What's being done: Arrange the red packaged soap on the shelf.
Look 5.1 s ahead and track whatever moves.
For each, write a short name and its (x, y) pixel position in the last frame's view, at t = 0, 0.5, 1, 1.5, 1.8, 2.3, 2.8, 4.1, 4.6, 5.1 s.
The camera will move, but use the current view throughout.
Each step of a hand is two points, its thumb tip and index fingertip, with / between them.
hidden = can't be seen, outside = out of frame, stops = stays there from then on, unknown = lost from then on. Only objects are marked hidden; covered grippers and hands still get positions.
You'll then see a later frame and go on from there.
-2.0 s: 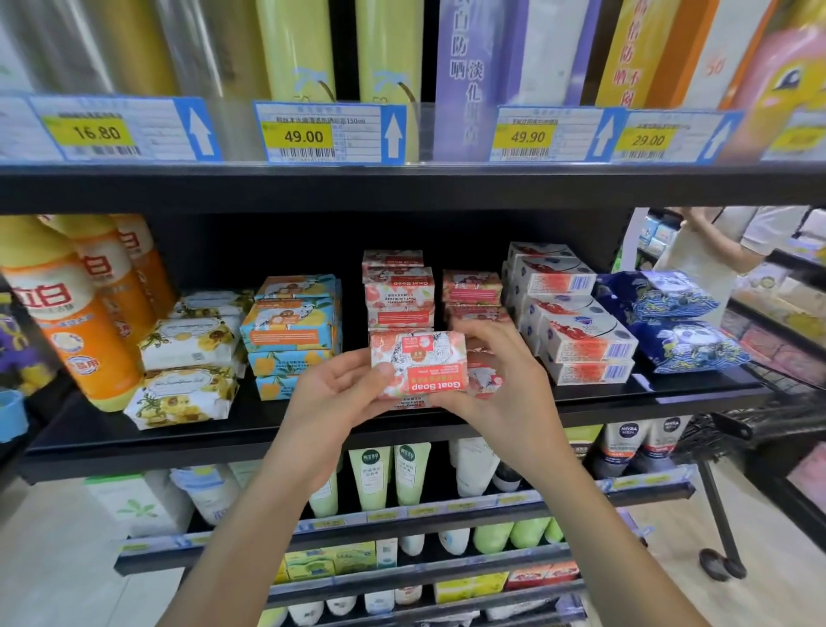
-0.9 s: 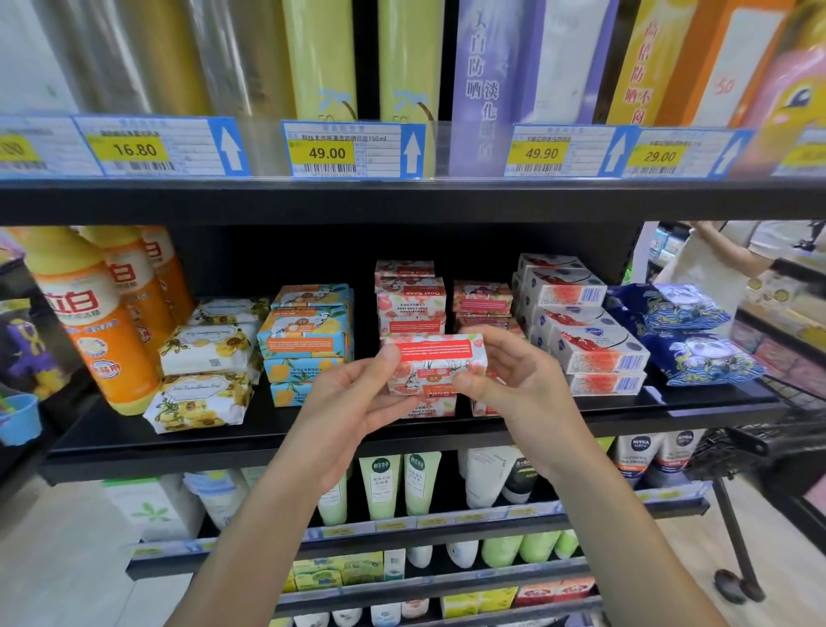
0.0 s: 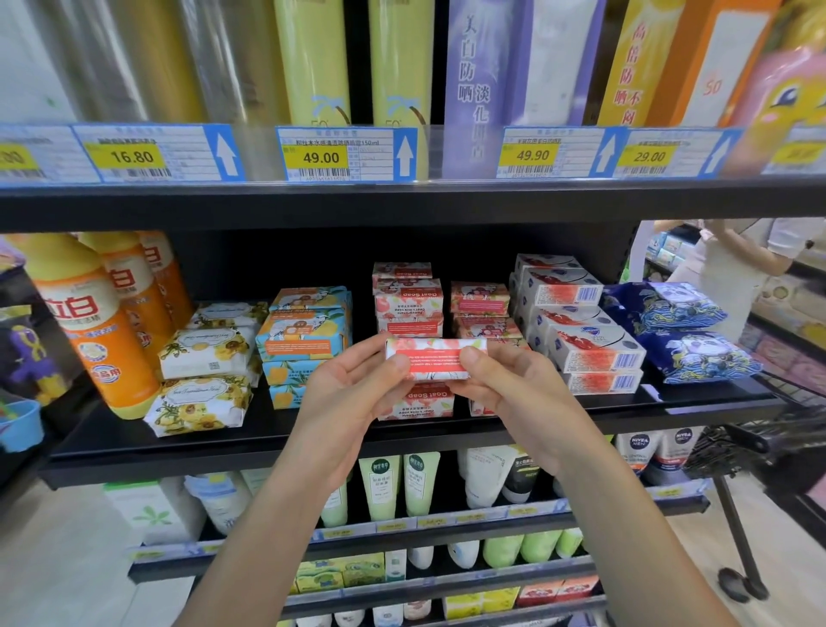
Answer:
red and white Goat Soap bar: (436, 358) (436, 361) (436, 363) (439, 365) (441, 359) (436, 360) (433, 370) (462, 367) (491, 309) (486, 315)
left hand: (407, 364)/(401, 338) (397, 354)/(411, 349) (405, 368)/(409, 352) (410, 372)/(408, 344) (399, 354)/(422, 358) (403, 358)/(418, 354) (408, 370)/(413, 346) (411, 385)/(408, 360) (398, 435)/(374, 384) (391, 448)/(372, 414)
right hand: (465, 358)/(455, 347) (458, 385)/(464, 331) (459, 366)/(463, 331) (462, 368)/(456, 347) (460, 376)/(466, 336) (458, 382)/(463, 329) (469, 363)/(453, 357) (445, 403)/(454, 325) (487, 330)/(488, 282) (476, 330)/(477, 293)

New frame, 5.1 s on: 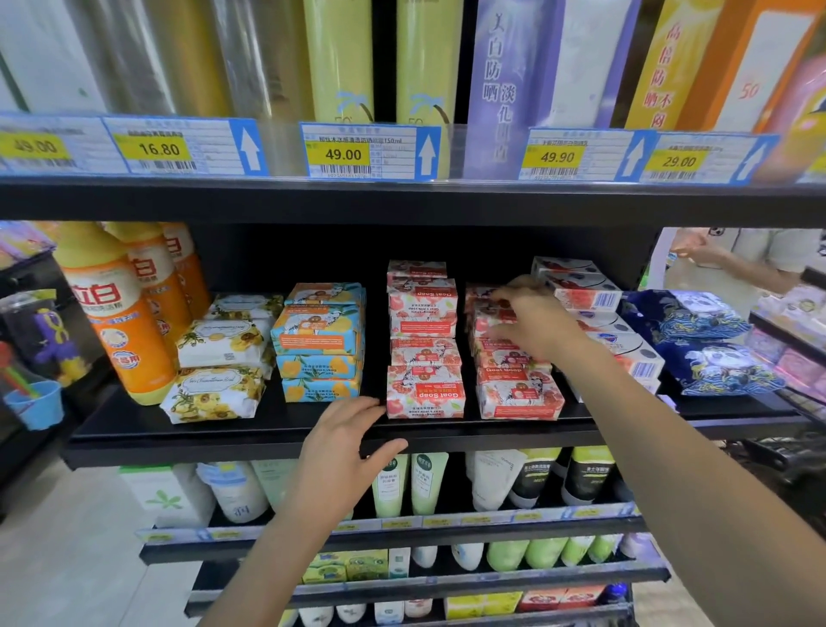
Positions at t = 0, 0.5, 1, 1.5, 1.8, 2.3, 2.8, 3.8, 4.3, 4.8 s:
red and white Goat Soap bar: (422, 296) (421, 295) (432, 297) (445, 381) (434, 394) (439, 400) (436, 385) (440, 390) stops
left hand: (400, 446)/(382, 411) (402, 443)/(383, 408) (402, 442)/(383, 408) (374, 401)/(378, 371) (406, 396)/(398, 366) (413, 401)/(399, 364) (387, 371)/(414, 377) (402, 383)/(404, 351) (403, 383)/(414, 376) (410, 389)/(408, 358)
right hand: (490, 332)/(492, 294) (427, 317)/(444, 280) (439, 314)/(462, 272) (456, 412)/(476, 343) (445, 425)/(461, 351) (460, 396)/(459, 376) (462, 403)/(465, 360) (464, 397)/(466, 356) (459, 421)/(464, 350) (469, 386)/(479, 363)

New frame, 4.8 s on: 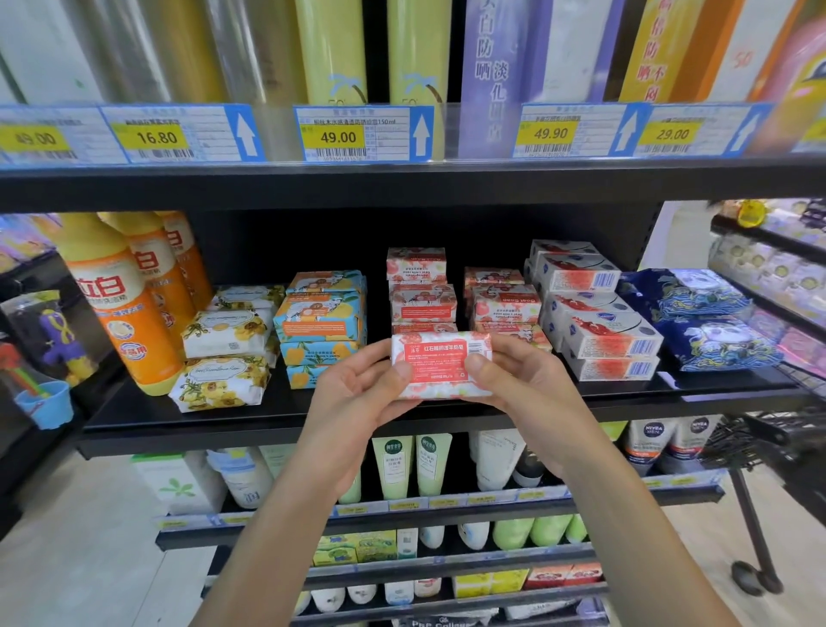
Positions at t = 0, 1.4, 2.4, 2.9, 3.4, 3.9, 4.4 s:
red and white Goat Soap bar: (441, 365) (440, 358) (438, 355) (449, 359) (506, 324) stops
left hand: (411, 369)/(409, 341) (409, 358)/(409, 337) (408, 364)/(411, 346) (422, 373)/(419, 348) (412, 421)/(389, 362) (403, 424)/(386, 383) (402, 419)/(386, 379)
right hand: (469, 365)/(478, 342) (476, 361)/(475, 348) (440, 400)/(459, 305) (438, 403)/(442, 321) (498, 350)/(499, 288) (505, 342)/(501, 297) (429, 280)/(444, 236)

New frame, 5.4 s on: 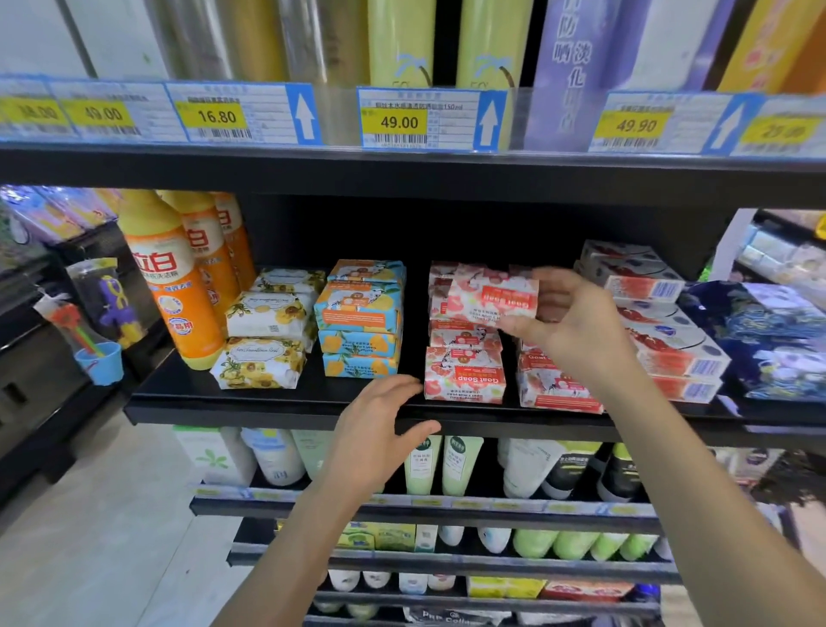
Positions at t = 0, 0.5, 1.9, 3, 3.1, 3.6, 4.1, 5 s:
red and white Goat Soap bar: (492, 296) (467, 388) (490, 375) (518, 377) (516, 378) (508, 394) (500, 399) (490, 399)
left hand: (437, 419)/(424, 377) (438, 377)/(441, 357) (444, 370)/(464, 370) (463, 362)/(478, 358) (465, 366)/(483, 370) (466, 400)/(467, 369) (459, 407)/(456, 364) (461, 405)/(454, 368)
right hand: (499, 323)/(525, 277) (484, 426)/(498, 346) (506, 405)/(518, 353) (531, 405)/(543, 343) (527, 413)/(541, 343) (538, 397)/(529, 365) (526, 411)/(537, 368) (518, 403)/(506, 376)

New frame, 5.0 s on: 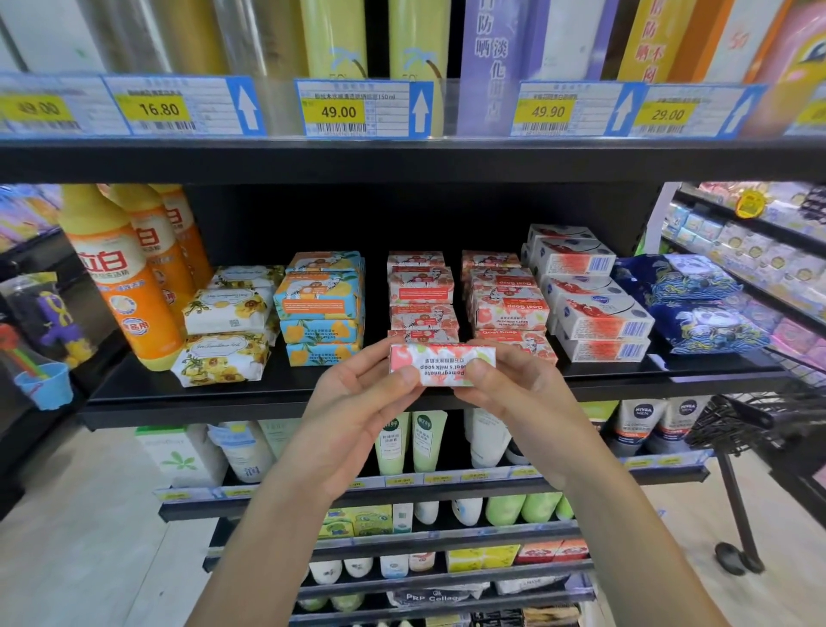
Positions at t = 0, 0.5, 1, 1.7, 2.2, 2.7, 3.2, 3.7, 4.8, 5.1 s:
red and white Goat Soap bar: (443, 365) (443, 364) (450, 371) (518, 333) (520, 336) (527, 326) stops
red and white Goat Soap bar: hidden hidden hidden (424, 354) (424, 354) (419, 354) (420, 357) (420, 358) (439, 376) (446, 364)
left hand: (419, 375)/(413, 344) (416, 379)/(408, 331) (420, 381)/(421, 353) (398, 393)/(390, 349) (390, 411)/(379, 373) (390, 408)/(381, 369) (391, 410)/(381, 373) (369, 394)/(382, 362) (404, 368)/(408, 348) (390, 351)/(418, 360)
right hand: (470, 368)/(461, 349) (460, 400)/(471, 336) (438, 413)/(456, 319) (505, 365)/(514, 298) (512, 357)/(508, 313) (422, 376)/(423, 320) (426, 386)/(434, 338) (422, 383)/(416, 321) (469, 371)/(464, 349) (474, 383)/(478, 340)

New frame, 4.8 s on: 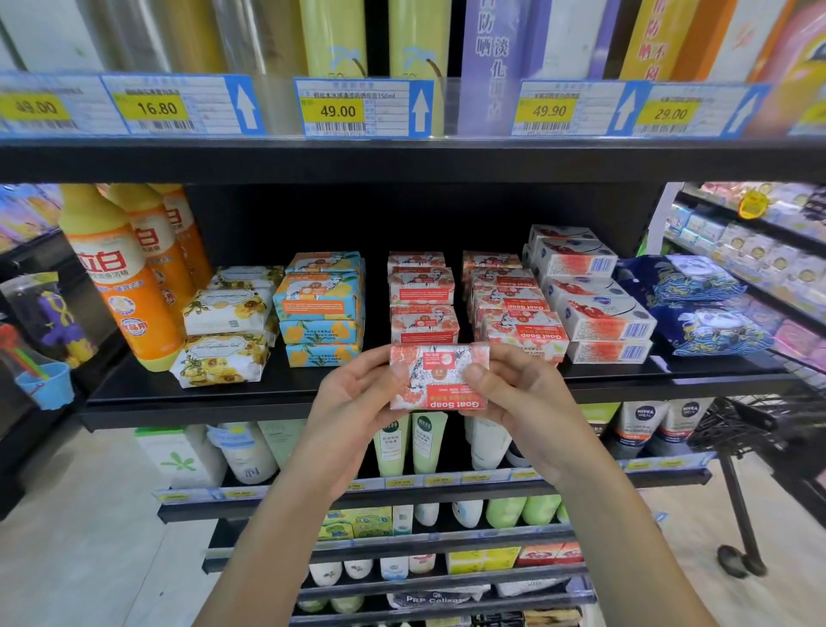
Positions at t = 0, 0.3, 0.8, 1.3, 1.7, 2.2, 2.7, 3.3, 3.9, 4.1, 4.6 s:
red and white Goat Soap bar: (439, 378) (445, 365) (452, 364) (458, 368) (457, 368) (457, 369) (456, 366) (453, 369) (457, 380) (458, 379) (471, 376)
left hand: (404, 370)/(407, 350) (389, 352)/(418, 362) (412, 363)/(431, 359) (419, 367)/(420, 338) (420, 367)/(433, 360) (425, 381)/(422, 348) (417, 351)/(441, 352) (422, 366)/(430, 354) (421, 371)/(431, 355) (417, 378)/(434, 368) (436, 377)/(444, 357)
right hand: (469, 373)/(464, 350) (474, 385)/(478, 342) (479, 372)/(475, 344) (471, 381)/(480, 346) (473, 399)/(481, 331) (487, 364)/(477, 348) (481, 383)/(487, 344) (487, 363)/(470, 356) (482, 404)/(485, 348) (478, 411)/(483, 347) (449, 407)/(455, 328)

